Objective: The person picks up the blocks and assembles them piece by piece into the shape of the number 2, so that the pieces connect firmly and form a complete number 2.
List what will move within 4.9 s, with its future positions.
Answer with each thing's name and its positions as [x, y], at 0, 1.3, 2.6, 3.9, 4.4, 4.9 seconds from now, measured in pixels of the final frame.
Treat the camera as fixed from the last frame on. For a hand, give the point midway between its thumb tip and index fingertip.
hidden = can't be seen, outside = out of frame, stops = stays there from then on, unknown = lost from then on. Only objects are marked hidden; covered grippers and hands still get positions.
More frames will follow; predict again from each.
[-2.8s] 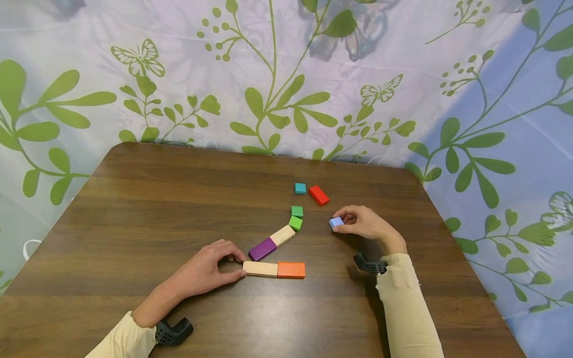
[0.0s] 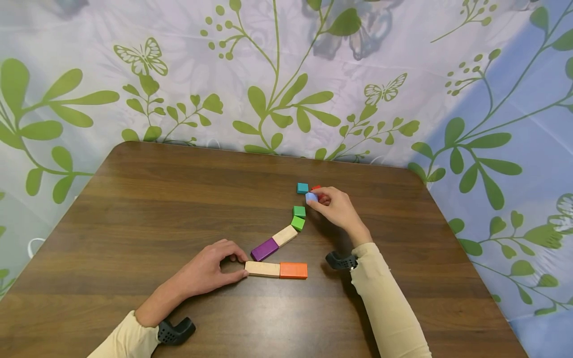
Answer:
light blue cube block: [312, 198] [299, 199] stops
right hand: [314, 198] [302, 198] stops

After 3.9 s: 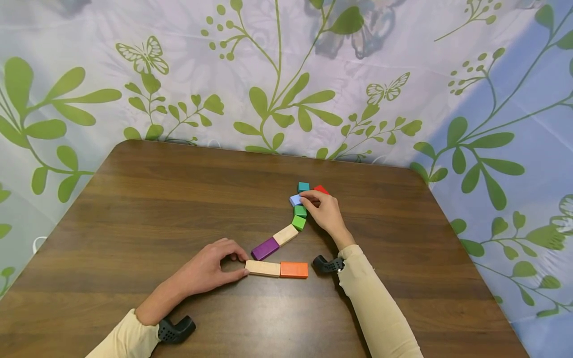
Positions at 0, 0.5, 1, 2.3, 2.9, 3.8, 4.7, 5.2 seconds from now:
left hand: [251, 269] [251, 269] [251, 269] [249, 262] [247, 255] [249, 223] [263, 194] [262, 190]
right hand: [304, 197] [304, 197] [307, 197] [312, 201] [328, 191] [330, 196] stops

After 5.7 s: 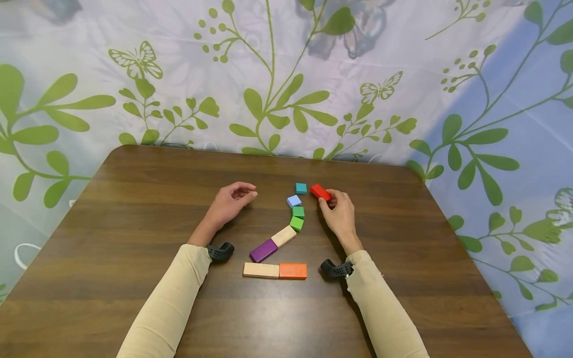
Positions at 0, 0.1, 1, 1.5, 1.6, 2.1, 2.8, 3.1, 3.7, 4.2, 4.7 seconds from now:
red rectangular block: [321, 193] [320, 192] [302, 193] [289, 199] [287, 200] [285, 203] [282, 202] [279, 198] [273, 196] stops
left hand: [260, 193] [259, 192] [269, 193] [279, 197] [280, 198] [280, 203] [278, 202] [274, 199] [268, 196] stops
right hand: [327, 196] [327, 195] [308, 196] [296, 202] [295, 203] [292, 205] [296, 204] [298, 202] [307, 200] stops

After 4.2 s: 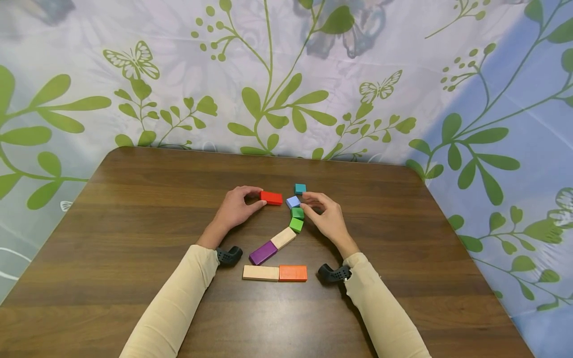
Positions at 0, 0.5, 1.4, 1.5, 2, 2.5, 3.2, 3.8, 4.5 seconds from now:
right hand: [306, 201] [306, 201] [305, 202] [305, 202] [304, 202] [304, 203] [305, 201] [312, 191] [309, 188]

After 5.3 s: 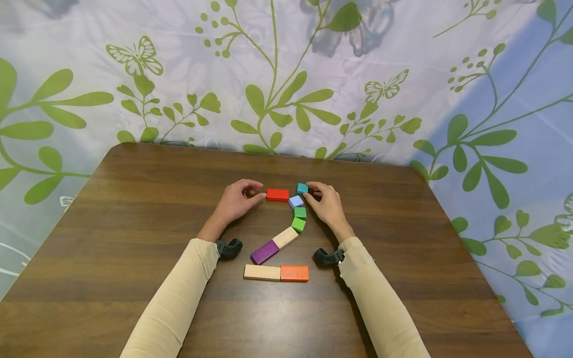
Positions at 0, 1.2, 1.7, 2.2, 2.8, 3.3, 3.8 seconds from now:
teal cube block: [303, 188] [305, 188] [303, 184] [299, 181] [287, 185] [280, 191] [278, 192]
left hand: [267, 192] [267, 192] [268, 188] [272, 185] [279, 187] [281, 191] [278, 195]
right hand: [309, 189] [312, 191] [311, 187] [307, 184] [294, 188] [287, 194] [286, 195]

